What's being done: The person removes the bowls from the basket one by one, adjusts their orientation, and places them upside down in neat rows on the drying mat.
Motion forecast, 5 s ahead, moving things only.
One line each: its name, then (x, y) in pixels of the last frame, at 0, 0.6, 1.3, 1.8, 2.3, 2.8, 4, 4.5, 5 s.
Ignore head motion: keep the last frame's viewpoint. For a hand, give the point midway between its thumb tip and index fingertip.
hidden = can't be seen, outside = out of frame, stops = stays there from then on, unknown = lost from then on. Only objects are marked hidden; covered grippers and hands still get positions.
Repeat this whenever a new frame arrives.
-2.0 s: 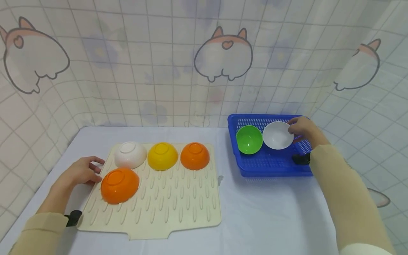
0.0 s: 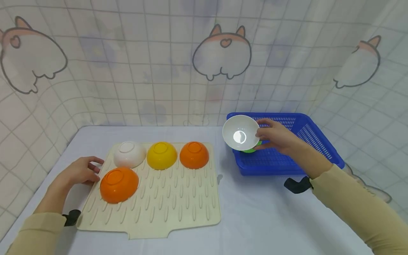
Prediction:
white bowl: (241, 132) (220, 144) (204, 161) (197, 169) (195, 172) (194, 172) (192, 173) (192, 177) (194, 182)
left hand: (105, 169) (105, 170) (104, 168) (115, 153) (157, 158) (178, 163) (180, 170) (184, 183) (188, 189)
right hand: (253, 129) (233, 141) (217, 155) (209, 162) (207, 165) (207, 165) (203, 159) (202, 162) (200, 167)

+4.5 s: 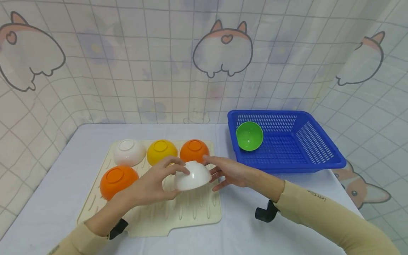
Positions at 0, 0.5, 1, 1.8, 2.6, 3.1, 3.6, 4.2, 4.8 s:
white bowl: (193, 176) (195, 181) (196, 183) (192, 180) (182, 177) (165, 179) (159, 182) stops
left hand: (184, 182) (188, 188) (191, 191) (192, 181) (179, 177) (164, 179) (155, 183) (156, 180) (137, 156)
right hand: (202, 161) (201, 165) (202, 168) (200, 166) (186, 175) (170, 177) (162, 181) (172, 174) (214, 136)

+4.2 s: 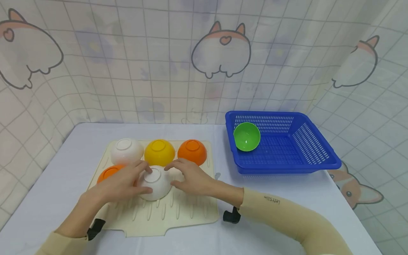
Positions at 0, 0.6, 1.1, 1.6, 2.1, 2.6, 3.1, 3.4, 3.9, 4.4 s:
green bowl: (247, 137) (247, 137) (247, 137) (247, 137) (247, 137) (248, 139) (249, 136) (249, 134) (248, 129) (236, 130)
left hand: (153, 180) (135, 156) (112, 148) (105, 158) (103, 162) stops
right hand: (170, 174) (212, 136) (242, 120) (251, 122) (252, 129) (252, 131) (256, 130) (257, 127) (256, 125) (244, 128)

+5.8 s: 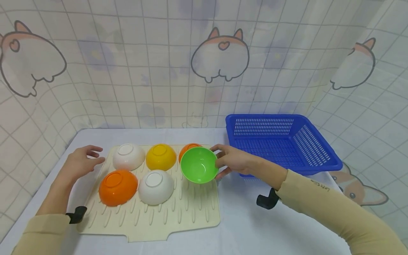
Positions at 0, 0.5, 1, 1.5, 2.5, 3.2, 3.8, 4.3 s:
green bowl: (200, 165) (197, 165) (196, 165) (194, 166) (192, 166) (198, 180) (198, 179) hidden
left hand: (109, 154) (156, 152) (179, 159) (179, 159) (186, 169) (194, 189) (197, 184) unknown
right hand: (210, 159) (208, 158) (207, 160) (206, 161) (207, 156) (204, 164) (205, 166) unknown

